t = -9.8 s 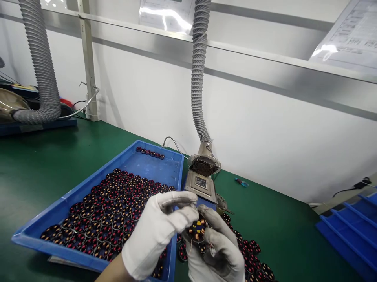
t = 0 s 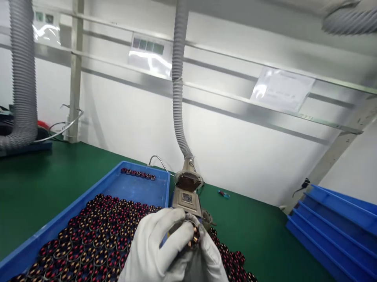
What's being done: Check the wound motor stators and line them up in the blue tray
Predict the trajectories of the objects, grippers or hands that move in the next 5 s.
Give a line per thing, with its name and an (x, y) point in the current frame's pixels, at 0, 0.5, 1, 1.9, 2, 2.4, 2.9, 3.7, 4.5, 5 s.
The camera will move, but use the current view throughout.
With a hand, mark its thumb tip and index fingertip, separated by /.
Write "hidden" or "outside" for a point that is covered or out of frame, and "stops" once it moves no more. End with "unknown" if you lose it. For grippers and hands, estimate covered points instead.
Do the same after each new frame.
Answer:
black wound motor stator: (191, 235) (185, 225) (183, 229) (181, 225) (179, 223) (180, 222) (177, 224) (173, 226) (174, 223) (180, 225)
left hand: (181, 244)/(185, 227) (185, 232)/(186, 215) (187, 232)/(187, 218) (182, 229)/(180, 218) (179, 227)/(178, 215) (177, 226)/(186, 214) (173, 221)/(179, 211) (164, 210)/(170, 214) (169, 214)/(174, 219) (180, 231)/(184, 215)
right hand: (195, 231)/(184, 215) (194, 221)/(183, 210) (190, 229)/(186, 227) unknown

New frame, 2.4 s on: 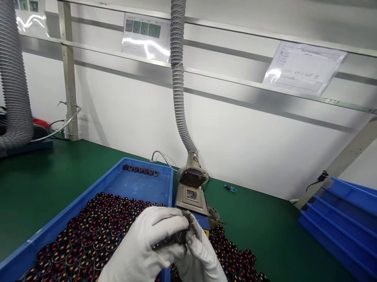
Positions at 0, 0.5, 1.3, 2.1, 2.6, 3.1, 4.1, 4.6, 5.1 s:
black wound motor stator: (181, 231) (179, 232) (174, 236) (174, 233) (182, 235) (184, 234) (180, 233) (183, 234) (175, 240)
left hand: (178, 236)/(188, 223) (173, 230)/(181, 219) (162, 217)/(169, 223) (167, 223)/(173, 229) (182, 243)/(187, 224) (171, 233)/(179, 229) (173, 222)/(177, 200) (176, 223)/(176, 205) (176, 220)/(174, 205)
right hand: (182, 232)/(180, 214) (182, 226)/(178, 215) (178, 231)/(176, 217) (179, 230)/(177, 216) (190, 227)/(179, 222) (193, 233)/(183, 216) (177, 237)/(186, 228) (183, 238)/(192, 237) (172, 243)/(182, 241)

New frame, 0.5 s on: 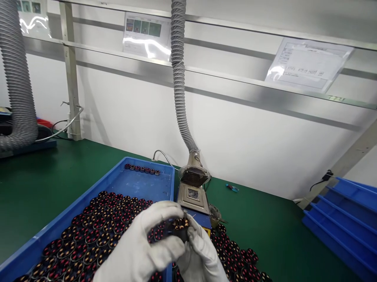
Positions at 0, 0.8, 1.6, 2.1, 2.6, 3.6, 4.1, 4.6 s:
black wound motor stator: (180, 230) (175, 234) (175, 231) (183, 233) (185, 232) (181, 230) (184, 231) (176, 238)
left hand: (174, 228)/(181, 217) (163, 215)/(170, 220) (168, 221)/(174, 227) (182, 241)/(188, 222) (171, 231)/(179, 227) (174, 219)/(178, 198) (177, 220)/(177, 203) (177, 218)/(175, 203)
right hand: (183, 223)/(179, 213) (179, 229)/(177, 215) (180, 228)/(178, 214) (191, 225)/(179, 220) (194, 230)/(184, 214) (178, 234)/(186, 225) (184, 235)/(192, 234) (173, 240)/(183, 238)

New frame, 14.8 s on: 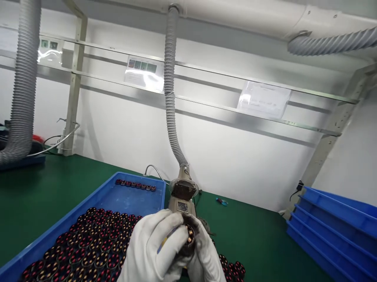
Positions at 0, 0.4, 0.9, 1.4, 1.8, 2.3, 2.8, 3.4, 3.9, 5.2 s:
black wound motor stator: (187, 238) (178, 238) (176, 238) (172, 232) (176, 230) (173, 234) (170, 237) (177, 232) (174, 240) (171, 236)
left hand: (182, 249)/(184, 231) (183, 243)/(181, 229) (178, 244)/(178, 230) (174, 235)/(173, 226) (174, 232)/(180, 223) (165, 241)/(175, 217) (160, 214)/(166, 215) (163, 236)/(172, 211) (158, 216)/(162, 217) (159, 220)/(158, 211)

